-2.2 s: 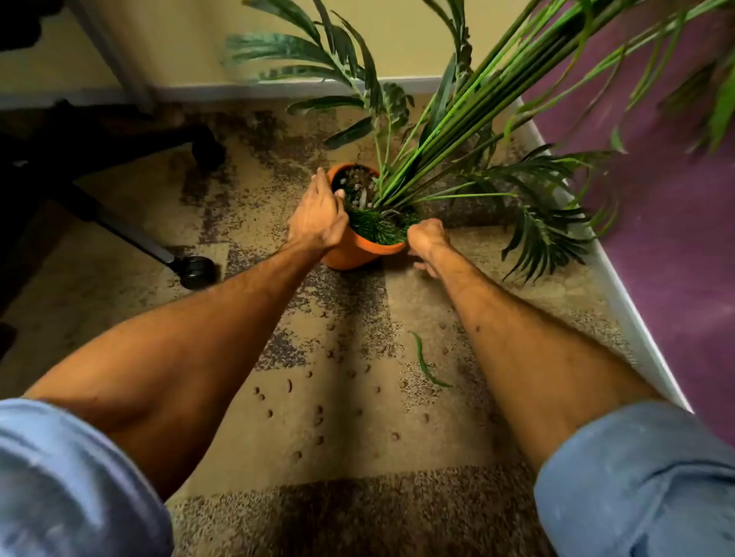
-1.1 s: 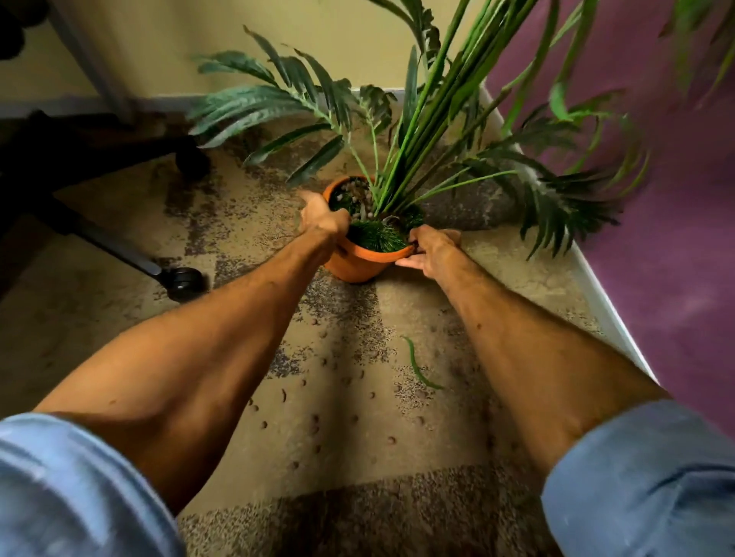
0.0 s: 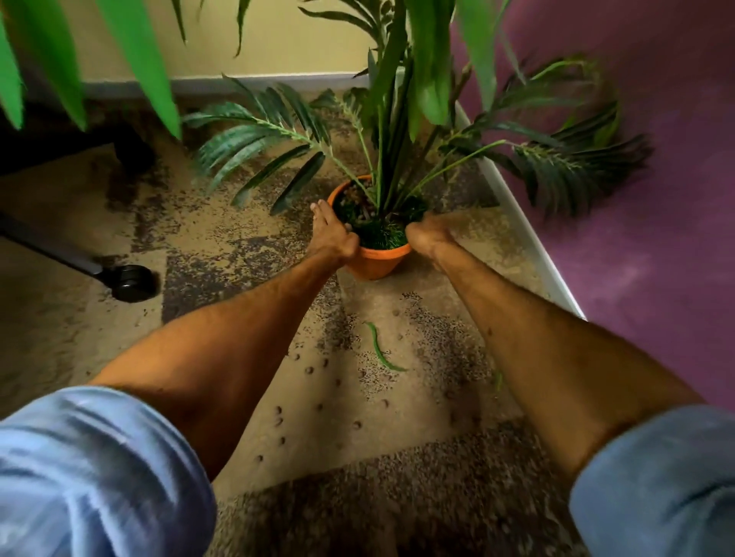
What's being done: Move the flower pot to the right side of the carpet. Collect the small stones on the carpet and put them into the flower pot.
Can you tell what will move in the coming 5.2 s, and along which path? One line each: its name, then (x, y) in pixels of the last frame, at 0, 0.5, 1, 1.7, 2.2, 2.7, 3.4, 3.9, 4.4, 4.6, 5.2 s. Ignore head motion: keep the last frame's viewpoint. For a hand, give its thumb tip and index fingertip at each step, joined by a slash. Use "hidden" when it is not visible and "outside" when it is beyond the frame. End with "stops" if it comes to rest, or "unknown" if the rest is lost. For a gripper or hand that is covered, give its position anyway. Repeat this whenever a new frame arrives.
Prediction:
handful of small brown stones: hidden hidden hidden hidden hidden hidden hidden hidden (277, 366) (313, 301) (381, 221)
left hand: (347, 230)/(319, 202) (302, 271)/(292, 229) (237, 342)/(213, 298) (190, 364)/(165, 347) (191, 393)/(193, 375) (225, 412)/(227, 397) (229, 435)/(225, 415) (224, 410)/(221, 398) (243, 383)/(243, 366) (273, 325)/(273, 307) (351, 221)/(351, 208)
right hand: (413, 226)/(427, 217) (408, 266)/(419, 254) (289, 316)/(279, 303) (274, 329)/(271, 327) (228, 321)/(210, 304) (269, 349)/(265, 342) (263, 375)/(250, 360) (270, 370)/(264, 375) (285, 368)/(277, 374) (318, 310)/(307, 311) (381, 231)/(375, 226)

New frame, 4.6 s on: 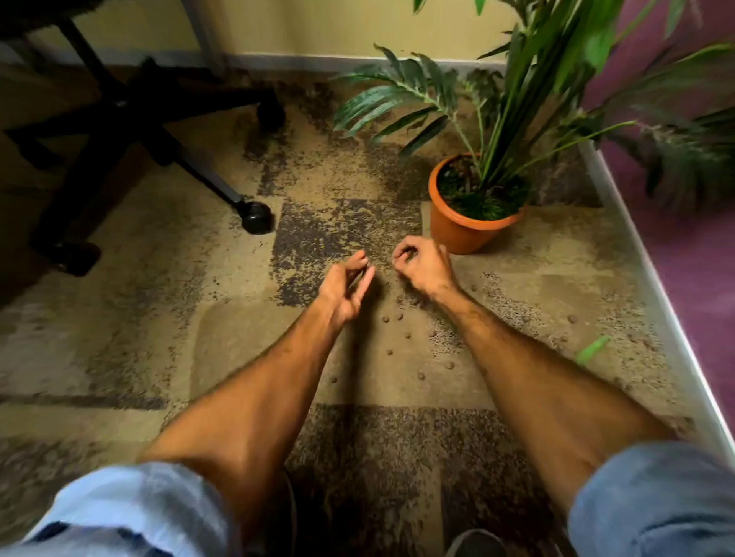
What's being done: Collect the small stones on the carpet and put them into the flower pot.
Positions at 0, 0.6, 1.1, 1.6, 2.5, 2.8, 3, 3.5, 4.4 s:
handful of small brown stones: (405, 254) (484, 190) (485, 199) hidden hidden hidden hidden hidden hidden
left hand: (368, 267)/(368, 254) (454, 187)/(455, 178) (448, 177)/(451, 177) (350, 279)/(358, 273) (334, 338)/(328, 307) (334, 339)/(334, 316) (343, 339)/(348, 323) (355, 349)/(364, 340) (426, 232)/(428, 224)
right hand: (408, 262)/(398, 262) (483, 199)/(477, 194) (487, 196)/(480, 187) (407, 302)/(398, 299) (380, 307)/(399, 296) (385, 319)/(383, 298) (392, 322)/(383, 321) (394, 337)/(394, 331) (454, 244)/(456, 235)

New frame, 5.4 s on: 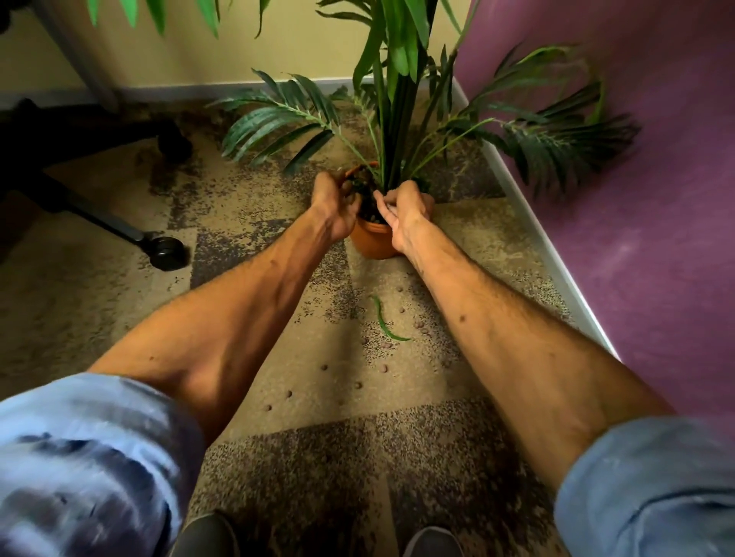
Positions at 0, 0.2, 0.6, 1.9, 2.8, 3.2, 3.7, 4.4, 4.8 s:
handful of small brown stones: hidden hidden hidden hidden (364, 377) (372, 381) (374, 383) (375, 374) (367, 310)
left hand: (342, 183)/(363, 172) (332, 192)/(348, 184) (304, 318)/(312, 313) (317, 426)/(326, 428) (326, 454)/(331, 447) (353, 436)/(360, 413) (352, 416)/(357, 411) (344, 406)/(350, 394) (335, 311)/(339, 309)
right hand: (394, 205)/(386, 192) (400, 227)/(388, 215) (362, 328)/(354, 330) (343, 393)/(335, 372) (359, 378)/(355, 368) (381, 393)/(372, 388) (375, 381)/(373, 361) (380, 376)/(373, 378) (359, 313)/(359, 306)

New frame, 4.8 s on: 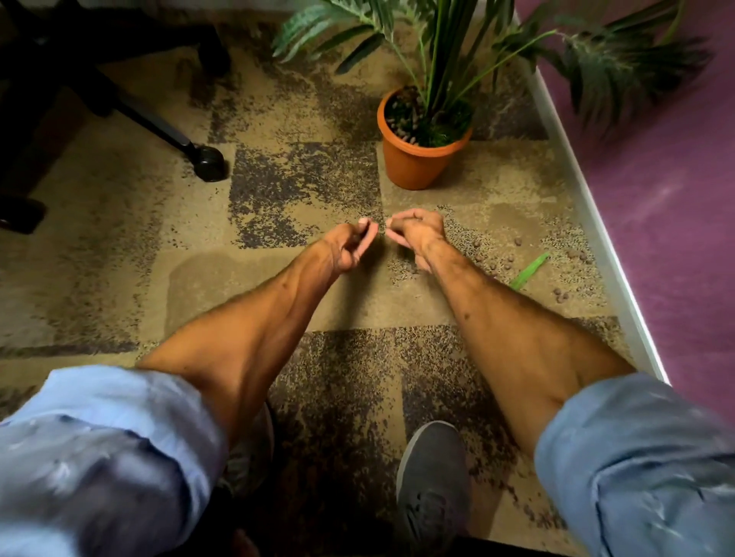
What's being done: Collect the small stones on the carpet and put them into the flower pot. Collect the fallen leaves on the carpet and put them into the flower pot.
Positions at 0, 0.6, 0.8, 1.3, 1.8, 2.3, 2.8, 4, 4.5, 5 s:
thin curved green leaf: (410, 250) (410, 250) (410, 250) (410, 250) (410, 250) (410, 250) (417, 255) (411, 227) (413, 222) (410, 134)
handful of small brown stones: (399, 229) (433, 130) hidden hidden hidden hidden hidden hidden hidden hidden
left hand: (368, 227)/(373, 223) (388, 105)/(413, 101) (385, 111)/(407, 102) (373, 156)/(381, 156) (338, 265)/(336, 234) (389, 280)/(397, 249) (417, 267)/(427, 242) (408, 214)/(404, 217) (403, 207)/(408, 209) (400, 109)/(400, 115)
right hand: (390, 231)/(391, 224) (435, 131)/(437, 123) (449, 130)/(443, 127) (393, 210)/(386, 203) (326, 383)/(330, 366) (358, 335)/(360, 329) (462, 259)/(457, 257) (457, 256)/(448, 263) (449, 270)/(440, 258) (441, 134)/(439, 130)

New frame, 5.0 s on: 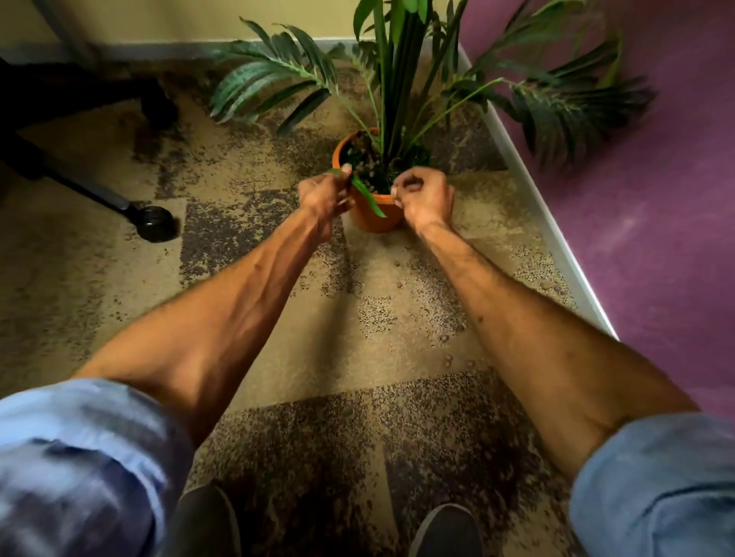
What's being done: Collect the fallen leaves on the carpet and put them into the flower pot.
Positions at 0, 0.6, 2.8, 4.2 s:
thin curved green leaf: (364, 192) (353, 171) stops
left hand: (350, 170)/(351, 175) (349, 165)/(337, 163) (431, 337)/(439, 331) (441, 369)/(437, 363)
right hand: (397, 192)/(394, 188) (403, 177)/(399, 177) (462, 306)/(458, 298) (472, 377)/(466, 368)

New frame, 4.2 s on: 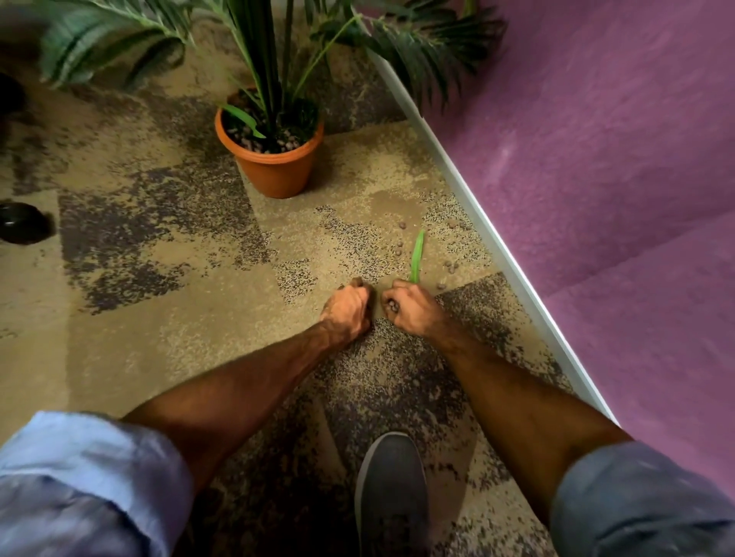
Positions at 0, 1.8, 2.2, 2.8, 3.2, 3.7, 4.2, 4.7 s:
handful of small brown stones: (393, 306) (289, 130) (290, 137) stops
left hand: (363, 305)/(360, 301) (233, 129)/(229, 118) (214, 111)/(229, 120) (366, 347)/(365, 331) (355, 360)/(357, 352) (379, 311)/(381, 310) (387, 307)/(389, 305) (397, 233)/(397, 229)
right hand: (392, 306)/(387, 301) (285, 119)/(281, 115) (323, 122)/(312, 122) (403, 321)/(408, 318) (410, 364)/(408, 364) (433, 301)/(428, 299) (458, 267)/(463, 267) (449, 258)/(462, 255)

